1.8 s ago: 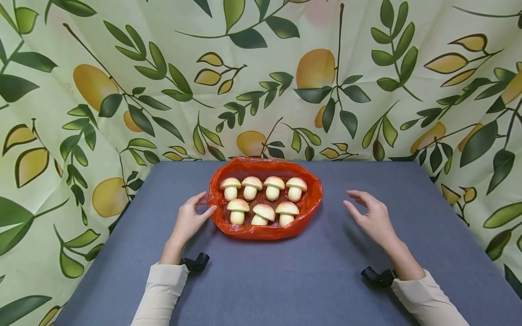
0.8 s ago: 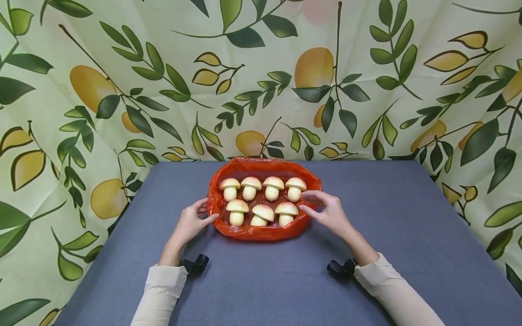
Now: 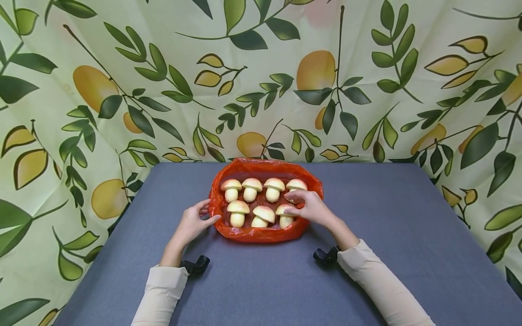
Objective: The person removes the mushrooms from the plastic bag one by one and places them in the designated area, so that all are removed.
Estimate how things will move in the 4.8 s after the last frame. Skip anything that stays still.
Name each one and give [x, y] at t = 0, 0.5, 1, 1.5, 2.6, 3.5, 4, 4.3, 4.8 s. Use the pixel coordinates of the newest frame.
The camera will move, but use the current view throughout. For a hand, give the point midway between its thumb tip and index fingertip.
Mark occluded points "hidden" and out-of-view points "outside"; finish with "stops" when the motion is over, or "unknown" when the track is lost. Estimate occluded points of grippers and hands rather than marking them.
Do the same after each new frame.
toy mushroom with reddish cap: [285, 214] [287, 213] [287, 214] [287, 210] [296, 197] [312, 190] [323, 187] [330, 186] [336, 185]
right hand: [288, 206] [289, 212] [290, 212] [291, 206] [301, 193] [320, 185] [331, 181] [337, 180] [343, 180]

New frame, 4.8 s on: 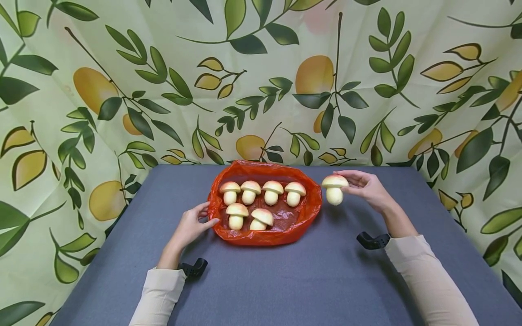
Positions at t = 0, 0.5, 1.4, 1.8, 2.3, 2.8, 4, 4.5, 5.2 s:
right hand: [342, 182] [341, 185] [341, 187] [340, 187] [342, 188] [342, 188] [351, 184] [333, 195] [317, 205]

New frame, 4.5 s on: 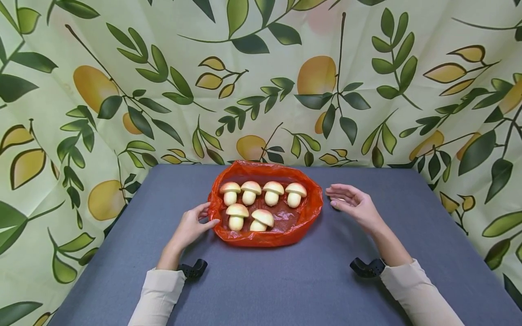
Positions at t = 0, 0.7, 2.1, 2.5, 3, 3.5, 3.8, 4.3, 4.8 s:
right hand: [335, 196] [318, 206] [279, 213] [269, 210] [266, 214] [265, 219] [266, 219] [266, 217] [268, 211]

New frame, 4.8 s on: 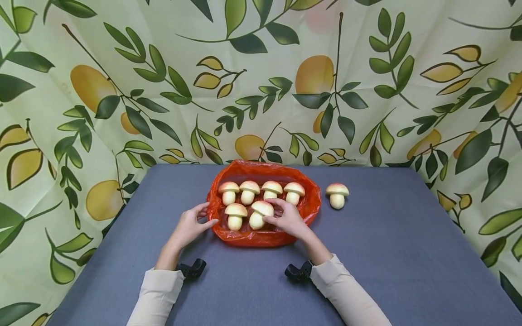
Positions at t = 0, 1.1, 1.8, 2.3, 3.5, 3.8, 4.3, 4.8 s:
toy mushroom with reddish cap: [260, 213] [270, 206] [285, 200] [297, 195] [322, 188] [328, 189] [336, 191] [346, 191]
right hand: [267, 211] [276, 203] [291, 196] [305, 191] [328, 184] [334, 185] [343, 188] [352, 186]

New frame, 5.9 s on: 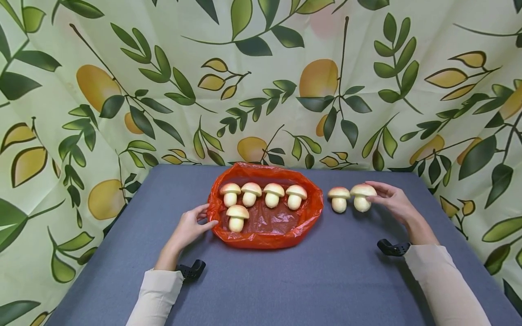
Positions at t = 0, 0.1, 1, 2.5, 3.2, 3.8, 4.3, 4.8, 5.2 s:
right hand: [369, 191] [370, 192] [369, 194] [369, 192] [345, 204] [324, 213] [314, 215] [298, 220] [282, 221]

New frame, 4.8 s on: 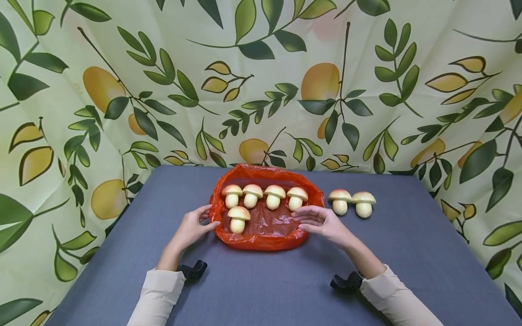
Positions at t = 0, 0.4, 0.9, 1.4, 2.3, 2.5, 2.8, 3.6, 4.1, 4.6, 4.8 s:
right hand: [299, 221] [284, 223] [269, 221] [259, 218] [246, 214] [244, 215] [243, 216] [242, 216] [243, 214] [245, 210] [245, 209]

